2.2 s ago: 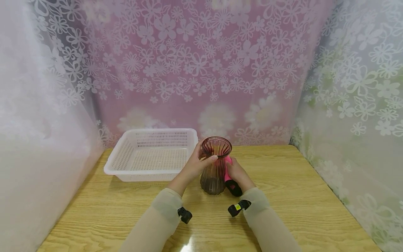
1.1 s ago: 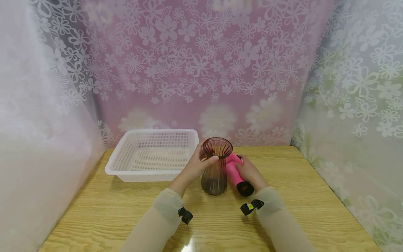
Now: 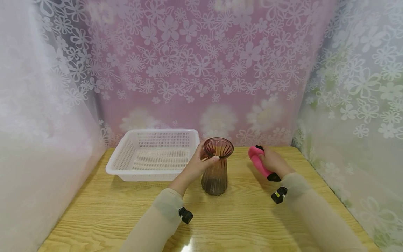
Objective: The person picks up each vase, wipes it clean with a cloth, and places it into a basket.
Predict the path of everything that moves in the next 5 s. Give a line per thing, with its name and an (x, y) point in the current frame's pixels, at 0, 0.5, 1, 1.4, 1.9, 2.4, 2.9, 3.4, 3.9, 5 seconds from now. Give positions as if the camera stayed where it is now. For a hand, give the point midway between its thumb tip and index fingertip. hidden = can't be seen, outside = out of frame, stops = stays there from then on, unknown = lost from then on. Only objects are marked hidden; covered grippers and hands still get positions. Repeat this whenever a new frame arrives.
ribbed red and gray glass vase: (216, 169) (216, 169) (216, 169) (216, 168) (216, 169) (216, 169) (216, 168) (216, 170) (213, 164) (182, 150)
pink cloth with black trim: (261, 163) (267, 165) (270, 168) stops
left hand: (218, 147) (218, 147) (218, 147) (218, 147) (218, 147) (221, 151) (223, 157) (224, 159) (219, 155) (183, 146)
right hand: (263, 149) (267, 151) (265, 155) (264, 159) (263, 161) (264, 162) (264, 163) (264, 164) (263, 164) (258, 160)

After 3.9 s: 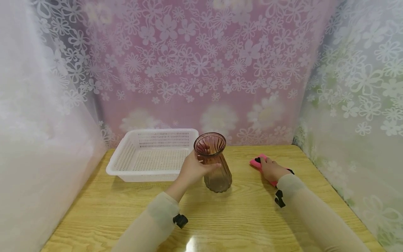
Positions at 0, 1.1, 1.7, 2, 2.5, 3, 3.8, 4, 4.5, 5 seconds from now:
ribbed red and gray glass vase: (213, 164) (182, 150) (158, 146) (153, 145) (146, 144) (144, 143) (139, 140) stops
left hand: (219, 155) (183, 146) (158, 141) (153, 141) (149, 142) (147, 141) (143, 136) (144, 137) stops
right hand: (264, 163) (259, 159) (240, 154) (233, 154) (222, 153) (212, 151) (196, 156) (194, 156) (187, 160) (186, 162)

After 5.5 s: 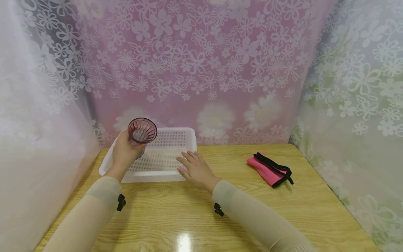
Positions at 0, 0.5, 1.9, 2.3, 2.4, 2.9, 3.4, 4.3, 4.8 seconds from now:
ribbed red and gray glass vase: (139, 139) (141, 140) (146, 151) stops
left hand: (146, 138) (152, 138) (165, 149) (164, 152) stops

